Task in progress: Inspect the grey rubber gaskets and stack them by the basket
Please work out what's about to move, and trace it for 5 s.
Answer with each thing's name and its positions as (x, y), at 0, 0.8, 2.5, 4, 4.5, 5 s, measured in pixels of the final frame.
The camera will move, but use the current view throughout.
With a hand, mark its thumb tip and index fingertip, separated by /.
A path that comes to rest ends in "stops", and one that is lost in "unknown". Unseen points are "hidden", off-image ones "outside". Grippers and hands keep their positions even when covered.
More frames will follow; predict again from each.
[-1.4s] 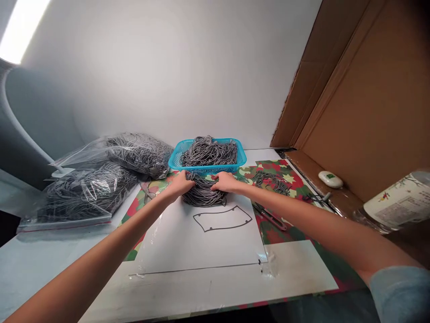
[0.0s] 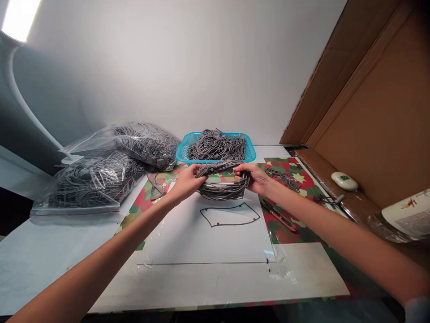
bundle of grey rubber gaskets: (221, 180) (221, 184) (216, 210) (218, 183) (216, 177) (217, 176)
right hand: (233, 170)/(240, 170) (231, 166)/(228, 168) (246, 234)/(240, 245) (231, 165)/(229, 168) unknown

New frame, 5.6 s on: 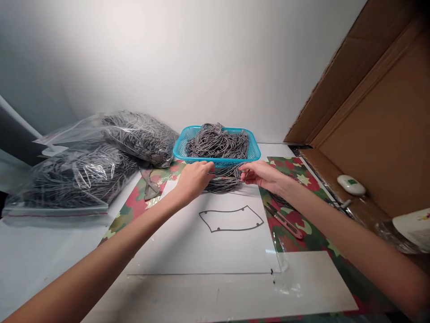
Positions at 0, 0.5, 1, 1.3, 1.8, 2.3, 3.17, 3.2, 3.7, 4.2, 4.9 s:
left hand: (214, 175)/(214, 175) (213, 169)/(212, 172) (203, 169)/(200, 165) (204, 170)/(200, 166) (201, 173)/(206, 172) (225, 175)/(222, 178) (229, 184)/(227, 178) (228, 185)/(226, 179) (212, 179)/(208, 185) (204, 213)/(201, 218) (212, 226)/(206, 234)
right hand: (239, 170)/(240, 172) (218, 160)/(214, 162) (236, 167)/(233, 162) (238, 170)/(232, 165) (230, 172)/(227, 168) (235, 171)/(228, 170) (240, 178)/(228, 177) (240, 179)/(227, 179) (247, 180)/(237, 179) (245, 208)/(246, 212) (256, 192)/(250, 190)

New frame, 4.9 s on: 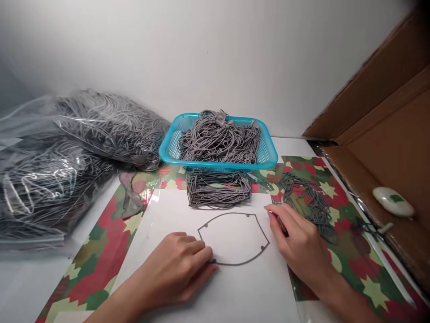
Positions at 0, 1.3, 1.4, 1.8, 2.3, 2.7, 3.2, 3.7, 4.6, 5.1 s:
grey rubber gasket: (234, 239) (222, 235) (223, 235) (222, 234) (223, 235) (226, 215) (224, 233) (225, 232) (220, 240) (220, 186)
left hand: (212, 261)/(204, 270) (194, 226)/(196, 225) (192, 225)/(195, 225) (193, 226)/(194, 228) (192, 224)/(192, 226) (181, 222)/(184, 225) (188, 226)/(189, 226) (193, 226)/(194, 226) (195, 215)/(192, 219) (198, 169)/(197, 172)
right hand: (272, 215)/(264, 211) (258, 234)/(255, 237) (259, 224)/(253, 217) (257, 223)/(254, 219) (257, 222)/(254, 220) (273, 221)/(265, 222) (262, 226)/(265, 238) (259, 225)/(259, 231) (269, 209)/(267, 213) (252, 164)/(255, 171)

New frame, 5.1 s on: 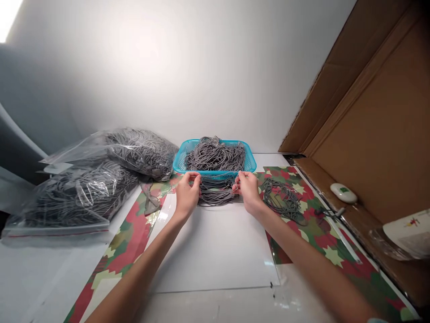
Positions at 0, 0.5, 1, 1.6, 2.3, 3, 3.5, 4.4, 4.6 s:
grey rubber gasket: hidden hidden hidden hidden hidden hidden hidden (310, 137) (269, 154)
left hand: (201, 174)/(200, 177) (198, 177)/(203, 178) (200, 179)/(201, 177) (206, 192)/(209, 195) (204, 188)/(209, 187) (192, 195)/(201, 193) (199, 201)/(208, 200) (200, 202)/(209, 200) (198, 200)/(207, 196)
right hand: (238, 169)/(240, 174) (228, 173)/(228, 176) (237, 185)/(228, 181) (228, 189)/(227, 195) (242, 174)/(236, 182) (280, 187)/(279, 196) (265, 183)/(268, 188) (332, 108)/(330, 116) (275, 141)/(277, 150)

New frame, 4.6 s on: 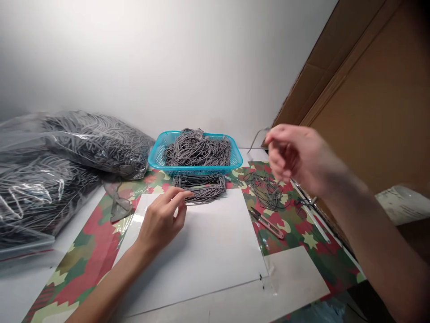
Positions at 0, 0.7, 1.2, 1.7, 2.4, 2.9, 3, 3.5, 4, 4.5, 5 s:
grey rubber gasket: (263, 147) (202, 250) (202, 250) (202, 249) (201, 251) (201, 251) (201, 251) (202, 236) (212, 227) (207, 259) (208, 259)
left hand: (181, 200)/(192, 196) (176, 206)/(181, 211) (173, 204)/(165, 219) (187, 227)/(176, 232) (185, 237)/(176, 237) (181, 231)/(178, 236) (180, 230)/(176, 239) (182, 204)/(183, 208) (203, 252)/(211, 254) (193, 216)/(194, 219) (188, 230)/(186, 238)
right hand: (271, 133)/(273, 143) (219, 210)/(214, 215) (223, 216)/(220, 225) (224, 221)/(217, 225) (223, 219)/(218, 223) (209, 216)/(203, 211) (205, 217)/(199, 212) (207, 205)/(203, 207) (230, 223)/(227, 229) (225, 225)/(222, 226) (230, 217)/(227, 221)

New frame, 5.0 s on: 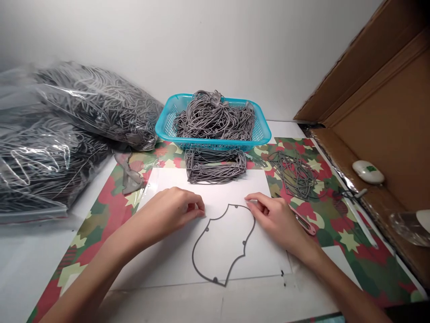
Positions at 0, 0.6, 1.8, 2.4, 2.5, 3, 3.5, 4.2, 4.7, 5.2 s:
grey rubber gasket: (222, 244) (223, 244) (220, 227) (214, 223) (216, 223) (212, 202) (213, 158) hidden hidden hidden
left hand: (201, 211)/(199, 218) (208, 218)/(207, 217) (187, 194)/(183, 199) (198, 190)/(197, 197) (197, 188)/(198, 194) (187, 167)/(187, 168) (191, 145)/(190, 147) (195, 167)/(200, 159) (192, 164)/(196, 157) (188, 163)/(191, 154)
right hand: (249, 203)/(244, 205) (248, 204)/(244, 207) (243, 196)/(241, 198) (252, 257)/(234, 262) (249, 249)/(233, 256) (237, 205)/(240, 208) (237, 155)/(240, 161) (250, 172)/(241, 162) (283, 180)/(289, 187) (334, 136)/(332, 147)

